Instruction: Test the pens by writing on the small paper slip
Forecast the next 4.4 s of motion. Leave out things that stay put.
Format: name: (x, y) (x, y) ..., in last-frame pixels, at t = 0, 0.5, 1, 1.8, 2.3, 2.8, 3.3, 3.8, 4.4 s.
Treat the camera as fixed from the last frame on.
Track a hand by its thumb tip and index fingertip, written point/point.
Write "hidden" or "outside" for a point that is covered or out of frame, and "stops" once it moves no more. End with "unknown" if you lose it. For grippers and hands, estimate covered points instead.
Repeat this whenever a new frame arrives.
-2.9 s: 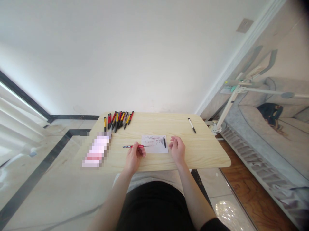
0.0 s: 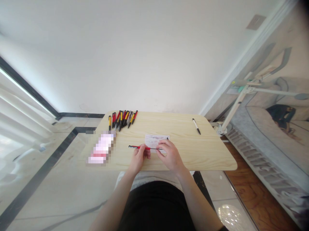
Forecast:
red pen barrel: (140, 148) (140, 147) (140, 148) (139, 147) (139, 147) (144, 150) (145, 150) (147, 152) (148, 152)
thin black ink refill: (154, 149) (155, 149) (155, 149) (161, 150) (162, 152) (160, 153) (159, 154) (158, 155) (157, 157)
left hand: (145, 145)/(149, 151) (145, 145)/(149, 151) (145, 145)/(149, 151) (144, 145)/(149, 151) (145, 145)/(149, 151) (151, 147)/(153, 155) (153, 149)/(154, 157) (154, 151)/(155, 159) (155, 151)/(154, 159)
right hand: (159, 151)/(156, 149) (159, 151)/(156, 150) (160, 150)/(157, 150) (166, 153)/(163, 152) (166, 154)/(163, 153) (164, 156)/(162, 155) (164, 157)/(161, 156) (163, 158)/(161, 158) (161, 159)/(159, 160)

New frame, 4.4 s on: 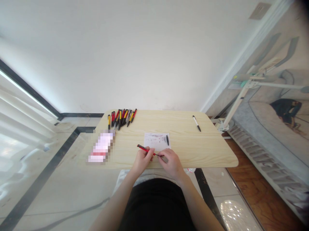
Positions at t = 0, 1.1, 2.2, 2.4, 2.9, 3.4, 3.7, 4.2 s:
red pen barrel: (146, 150) (145, 148) (138, 146) stops
thin black ink refill: (156, 155) (155, 155) (151, 150) (152, 150) (156, 150) (162, 152) (163, 151) (164, 144)
left hand: (154, 149)/(153, 157) (151, 147)/(152, 155) (142, 144)/(146, 153) stops
right hand: (160, 157)/(158, 158) (158, 157)/(155, 157) (152, 152)/(150, 153) (154, 152)/(151, 152) (160, 153)/(156, 152) (165, 155)/(162, 154) (166, 153)/(164, 152) (167, 146)/(164, 144)

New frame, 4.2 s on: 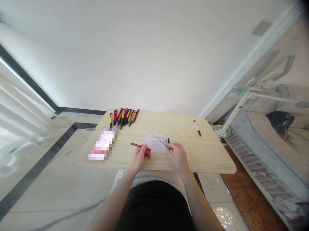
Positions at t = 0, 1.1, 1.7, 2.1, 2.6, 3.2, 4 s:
right hand: (169, 149)/(166, 146) (167, 145)/(165, 143) (165, 146)/(164, 143) (168, 145)/(167, 146) (171, 139)/(167, 138) (166, 137)/(161, 137) (167, 137)/(163, 137)

